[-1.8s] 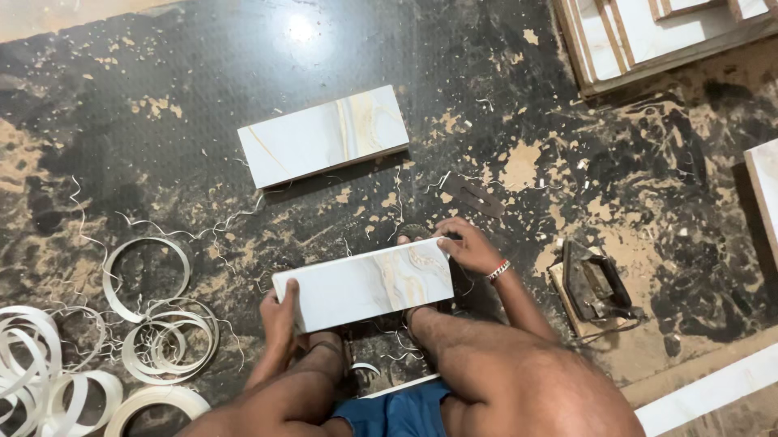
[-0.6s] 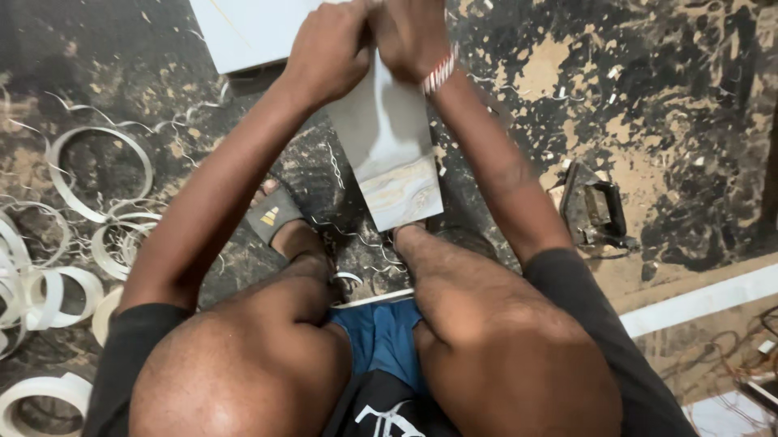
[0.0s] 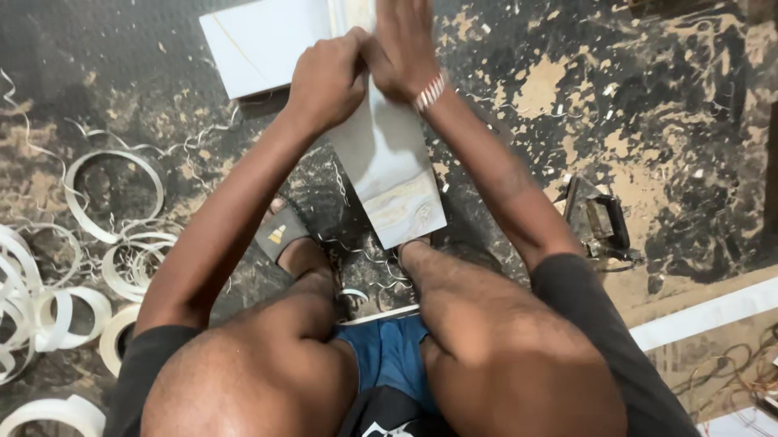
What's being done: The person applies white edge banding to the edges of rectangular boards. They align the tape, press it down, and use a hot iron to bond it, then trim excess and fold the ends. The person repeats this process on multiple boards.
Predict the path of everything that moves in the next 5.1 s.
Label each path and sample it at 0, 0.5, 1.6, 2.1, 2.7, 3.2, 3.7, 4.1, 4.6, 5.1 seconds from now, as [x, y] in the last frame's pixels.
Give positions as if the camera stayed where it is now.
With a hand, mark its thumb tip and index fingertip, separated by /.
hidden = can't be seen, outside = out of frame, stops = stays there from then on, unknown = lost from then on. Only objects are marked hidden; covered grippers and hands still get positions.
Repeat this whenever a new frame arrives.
white marble-patterned board: [383, 152] [364, 150] [378, 158] [378, 155] [362, 149] [353, 154] [376, 156] [357, 155] [353, 156] [392, 157]
small blue sandpaper piece: hidden hidden hidden hidden hidden hidden hidden [467, 253] [450, 203] [426, 66]
left hand: [359, 61]/[359, 56] [329, 63]/[330, 57] [342, 61]/[341, 56] [343, 68]/[340, 64] [322, 62]/[322, 59] [312, 64]/[315, 62] [335, 68]/[337, 62] [294, 70]/[298, 67] [301, 72]/[303, 70] [365, 100]/[373, 68]
right hand: [365, 41]/outside [411, 214]/[425, 152] [360, 110]/[396, 41] [345, 56]/[366, 29] [382, 178]/[401, 115] [407, 212]/[418, 149] [336, 58]/[363, 9] [447, 244]/[453, 219] [436, 202]/[442, 198] [405, 69]/[402, 52]

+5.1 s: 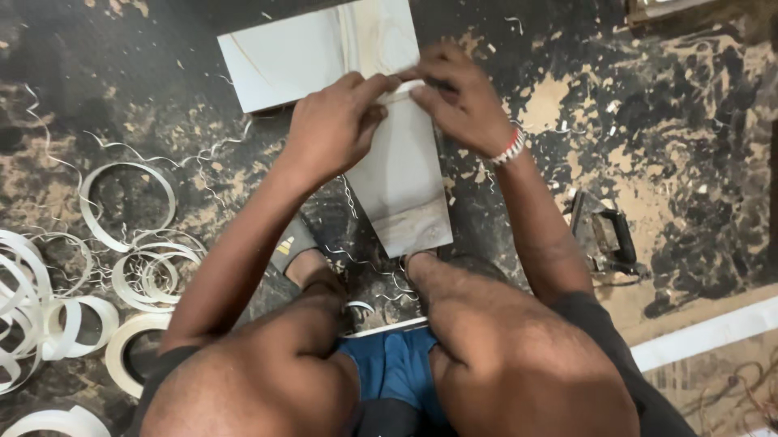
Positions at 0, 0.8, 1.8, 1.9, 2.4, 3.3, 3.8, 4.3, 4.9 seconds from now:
white marble-patterned board: [401, 170] [357, 212] [356, 220] [358, 222] [355, 222] stops
small blue sandpaper piece: [435, 83] [451, 208] hidden hidden hidden hidden hidden hidden hidden
left hand: [376, 115]/[384, 84] [427, 194]/[396, 179] [420, 198]/[385, 190] stops
right hand: [415, 85]/[412, 69] [441, 210]/[468, 168] [443, 221]/[476, 175] [436, 221]/[463, 174] [420, 167]/[443, 125] stops

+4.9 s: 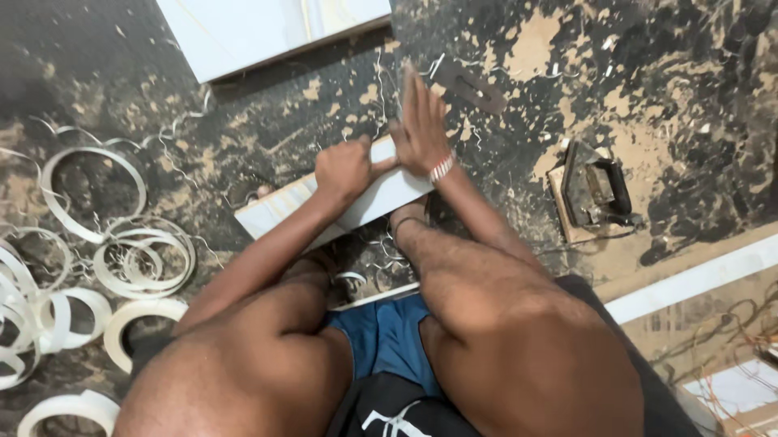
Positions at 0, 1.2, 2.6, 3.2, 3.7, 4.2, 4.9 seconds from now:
white marble-patterned board: [336, 194] [323, 149] [343, 181] [342, 180] [347, 190] [344, 163] [378, 112]
left hand: [400, 163]/[362, 152] [376, 157]/[386, 131] [393, 149]/[361, 152] [391, 151]/[360, 154] [342, 185]/[305, 171] [250, 167]/[256, 166] [347, 17]/[329, 25]
right hand: [396, 125]/[418, 76] [454, 121]/[444, 127] [422, 181]/[447, 134] [426, 174]/[451, 127] [392, 144]/[396, 122] [426, 141]/[429, 129] [410, 141]/[432, 77]

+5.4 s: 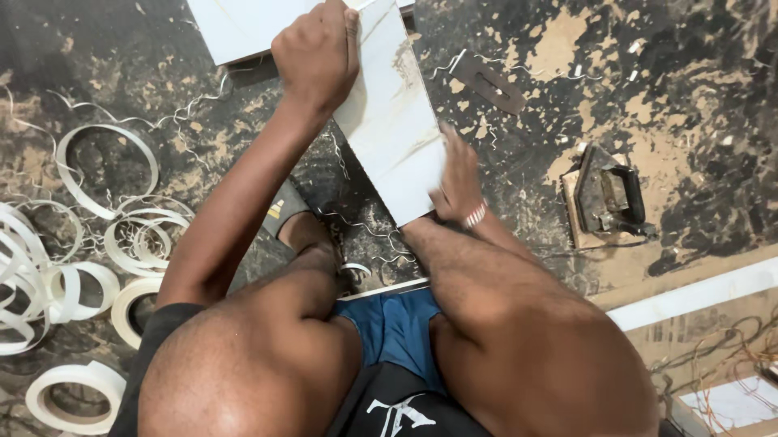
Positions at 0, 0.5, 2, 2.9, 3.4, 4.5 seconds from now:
white marble-patterned board: [389, 115] [402, 128] [391, 119] [607, 198] [706, 301] [703, 239]
left hand: [355, 7]/[340, 24] [371, 14]/[354, 31] [347, 13]/[336, 40] [630, 32]/[596, 54] [665, 319]/[661, 302] [344, 140]/[345, 108]
right hand: [434, 184]/[452, 125] [382, 30]/outside [406, 129]/[427, 58] [580, 291]/[597, 283] [642, 305]/[668, 296] [495, 149]/[499, 134]

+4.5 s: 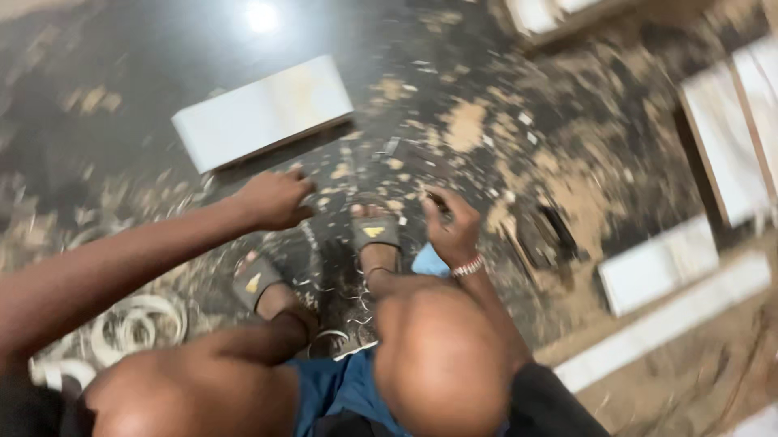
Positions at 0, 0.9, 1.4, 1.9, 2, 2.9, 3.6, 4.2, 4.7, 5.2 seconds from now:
white marble-patterned board: [264, 113] [268, 120] [292, 135] [274, 156] [271, 167] [255, 182] [253, 183] [260, 183] [263, 182] [259, 174]
curled white edge banding strip: [104, 269] [104, 269] [104, 269] [104, 269] [104, 269] [104, 269] [143, 215] [113, 266] [97, 211] [125, 223]
left hand: [309, 215]/[309, 191] [266, 154]/[246, 109] [282, 169]/[273, 165] [288, 177]/[283, 163] [285, 185]/[281, 169] [185, 266]/[177, 251] [128, 221]/[113, 184] [68, 209]/[79, 201] [97, 172]/[147, 175] [285, 178]/[287, 165]
right hand: [428, 201]/[430, 189] [334, 115]/[301, 82] [332, 99]/[329, 73] [307, 137]/[297, 123] [302, 154]/[291, 139] [309, 164]/[302, 149] [316, 155]/[307, 141] [317, 153]/[313, 141] [311, 153]/[304, 138] [311, 168]/[292, 136]

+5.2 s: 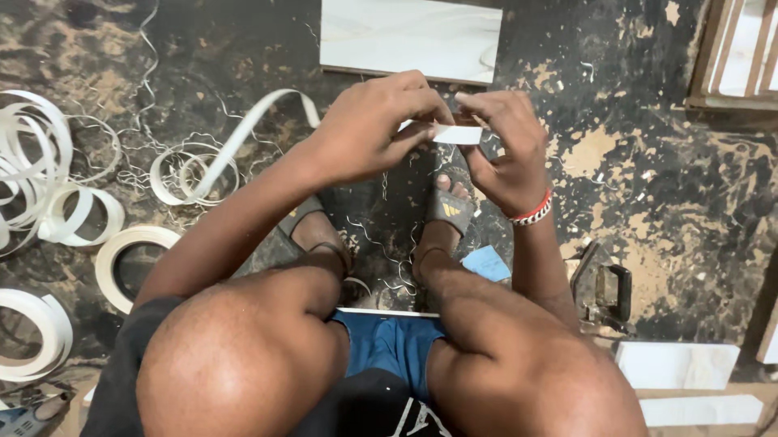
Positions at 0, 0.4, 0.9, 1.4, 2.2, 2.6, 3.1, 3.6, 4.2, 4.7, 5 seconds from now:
white marble-patterned board: [452, 129] [446, 126] [441, 129] [448, 129] [429, 128] [466, 156] [459, 129] [463, 132] [429, 132] [404, 135] [405, 135]
curled white edge banding strip: [274, 103] [255, 130] [242, 108] [256, 116] [340, 113] [382, 134] [307, 140] [297, 142] [275, 150] [252, 146] [257, 145]
old black-handled iron: [603, 291] [603, 291] [603, 291] [603, 291] [603, 291] [576, 280] [615, 244] [550, 130] [504, 139] [461, 141] [461, 132]
left hand: [431, 130]/[441, 117] [420, 124]/[423, 102] [380, 120]/[381, 109] [395, 130]/[420, 106] [410, 112]/[412, 110] [450, 159]/[464, 149] [455, 117]/[444, 122] [446, 124]/[454, 121] [411, 120]/[412, 117] [389, 126]/[387, 121] [391, 128]/[384, 120]
right hand: [457, 131]/[466, 91] [476, 127]/[485, 99] [493, 126]/[498, 105] [487, 128]/[491, 100] [505, 191]/[522, 170] [591, 267]/[595, 274] [667, 247]/[641, 230] [637, 89]/[587, 80] [569, 76]/[540, 68] [526, 78]/[500, 75] [535, 72]/[508, 68]

